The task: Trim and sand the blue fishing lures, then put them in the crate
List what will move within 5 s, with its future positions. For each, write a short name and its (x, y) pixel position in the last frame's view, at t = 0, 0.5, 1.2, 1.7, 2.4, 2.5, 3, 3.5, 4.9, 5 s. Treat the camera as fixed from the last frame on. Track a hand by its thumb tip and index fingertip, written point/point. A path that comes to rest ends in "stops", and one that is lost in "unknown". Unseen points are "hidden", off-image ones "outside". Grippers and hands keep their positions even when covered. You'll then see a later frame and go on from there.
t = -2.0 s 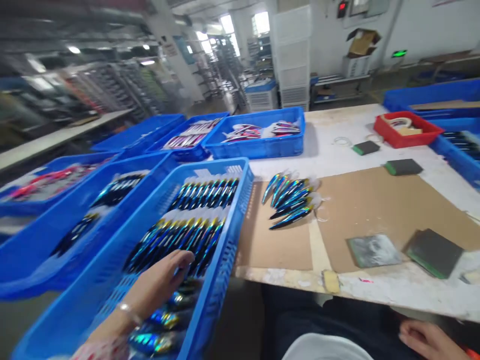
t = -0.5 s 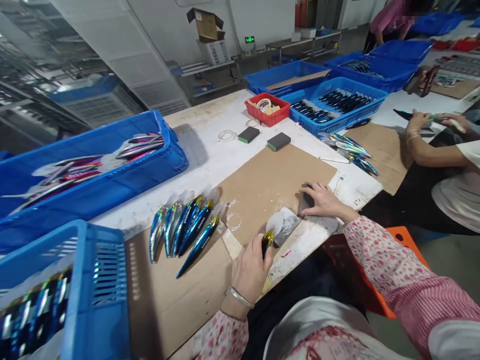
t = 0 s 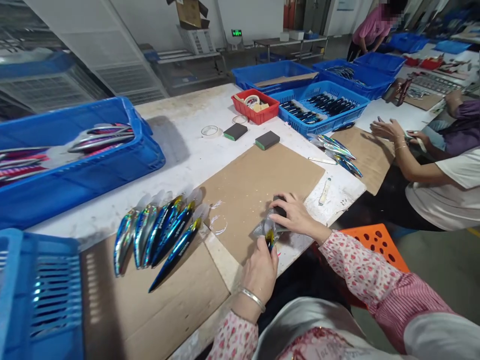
blue fishing lure with gold head: (266, 249) (267, 246) (268, 247) (267, 247) (265, 245) (266, 247) (265, 246) (262, 250) (245, 254) (245, 254)
dark sanding sponge: (281, 208) (278, 200) (277, 206) (276, 205) (278, 199) (278, 208) (278, 204) (282, 192) (253, 214) (260, 212)
left hand: (272, 247)/(267, 242) (271, 245)/(266, 241) (272, 244)/(266, 239) (271, 245)/(266, 239) (269, 245)/(264, 238) (270, 245)/(265, 238) (269, 245)/(265, 238) (266, 249)/(262, 240) (254, 250)/(250, 244) (254, 250)/(251, 244)
right hand: (268, 216)/(269, 208) (271, 211)/(269, 200) (270, 213)/(267, 202) (269, 213)/(266, 204) (272, 211)/(269, 202) (271, 213)/(268, 203) (269, 212)/(268, 203) (274, 195)/(273, 185) (253, 223)/(249, 210) (255, 222)/(250, 209)

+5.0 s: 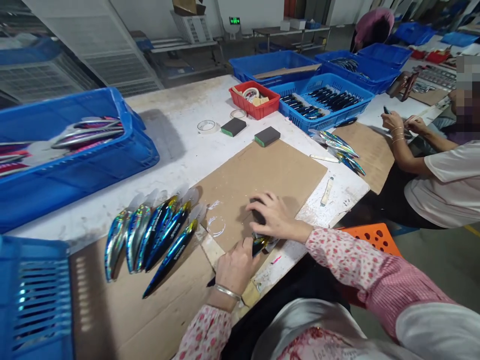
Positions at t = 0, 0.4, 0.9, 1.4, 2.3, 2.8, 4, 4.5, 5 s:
blue fishing lure with gold head: (244, 256) (246, 255) (245, 254) (249, 251) (255, 250) (256, 249) (243, 253) stops
dark sanding sponge: (259, 213) (270, 209) (275, 209) (277, 204) (269, 207) (270, 198) (269, 220) stops
right hand: (254, 225)/(249, 211) (260, 222)/(256, 209) (266, 218)/(262, 206) (265, 209)/(270, 197) (259, 208)/(263, 198) (259, 203)/(264, 193) (262, 230)/(255, 222) stops

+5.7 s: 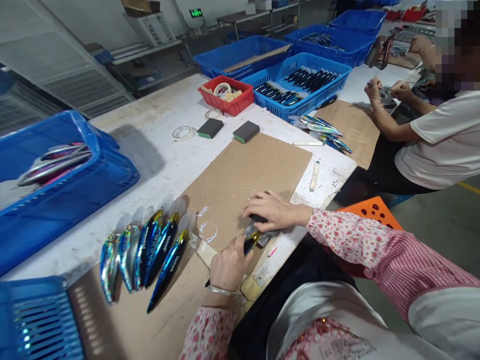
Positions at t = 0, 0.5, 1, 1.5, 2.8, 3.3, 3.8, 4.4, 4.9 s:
blue fishing lure with gold head: (241, 252) (241, 252) (239, 254) (238, 253) (256, 246) (256, 244) (256, 241) (257, 252) (255, 251)
dark sanding sponge: (259, 216) (281, 191) (260, 205) (274, 184) (259, 202) (260, 193) (260, 200) (261, 205) (268, 188)
left hand: (246, 250)/(244, 240) (245, 251)/(243, 242) (245, 252)/(243, 243) (247, 247)/(240, 237) (260, 243)/(258, 228) unknown
right hand: (255, 223)/(245, 218) (272, 198)/(274, 183) (251, 215)/(246, 199) (262, 188)/(264, 176) (250, 204)/(252, 194) (249, 203)/(251, 190) (250, 204)/(252, 193) (253, 204)/(253, 194) (261, 200)/(259, 191)

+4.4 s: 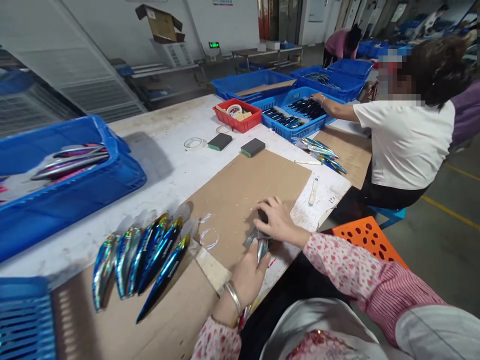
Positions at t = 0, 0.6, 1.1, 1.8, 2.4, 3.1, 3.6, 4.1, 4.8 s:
blue fishing lure with gold head: (258, 260) (256, 259) (255, 260) (254, 260) (257, 259) (247, 250) (250, 249) stops
dark sanding sponge: (264, 214) (272, 199) (269, 213) (268, 202) (267, 200) (279, 199) (263, 210) (276, 207) (278, 204)
right hand: (256, 213)/(256, 204) (264, 209)/(262, 201) (262, 214)/(259, 206) (261, 212)/(260, 205) (258, 205)/(259, 197) (271, 205)/(269, 196) (257, 217)/(254, 208) (261, 215)/(258, 206) (263, 214)/(259, 205)

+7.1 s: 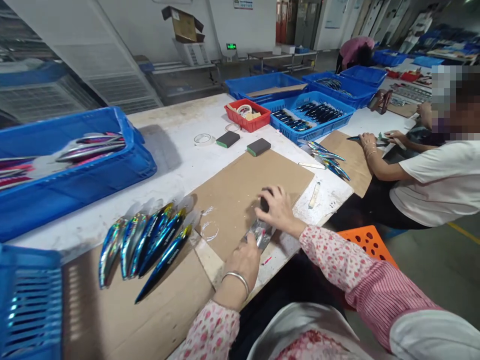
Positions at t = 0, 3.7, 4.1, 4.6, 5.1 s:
blue fishing lure with gold head: (165, 263) (165, 263) (171, 252) (205, 256) (252, 248)
dark sanding sponge: (265, 203) (285, 202) (283, 201) (282, 201) (277, 199)
right hand: (258, 209)/(258, 197) (278, 206)/(279, 195) (277, 204)/(279, 195) (276, 205)/(277, 195) (268, 203)/(270, 192)

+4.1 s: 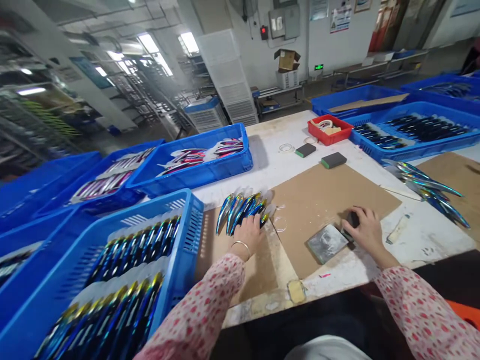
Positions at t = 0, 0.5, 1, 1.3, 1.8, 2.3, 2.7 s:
blue fishing lure with gold head: (253, 226) (277, 239) (311, 252) (312, 254) stops
dark sanding sponge: (353, 219) (351, 218) (347, 214) (333, 218) (336, 211) (324, 217) (320, 213)
left hand: (263, 232)/(260, 218) (286, 239)/(286, 231) (318, 253)/(313, 244) (319, 255)/(313, 250) stops
right hand: (345, 219)/(348, 211) (343, 219)/(345, 210) (337, 215)/(341, 205) (324, 221)/(327, 210) (323, 216)/(327, 205) (315, 216)/(319, 207) (314, 215)/(317, 205)

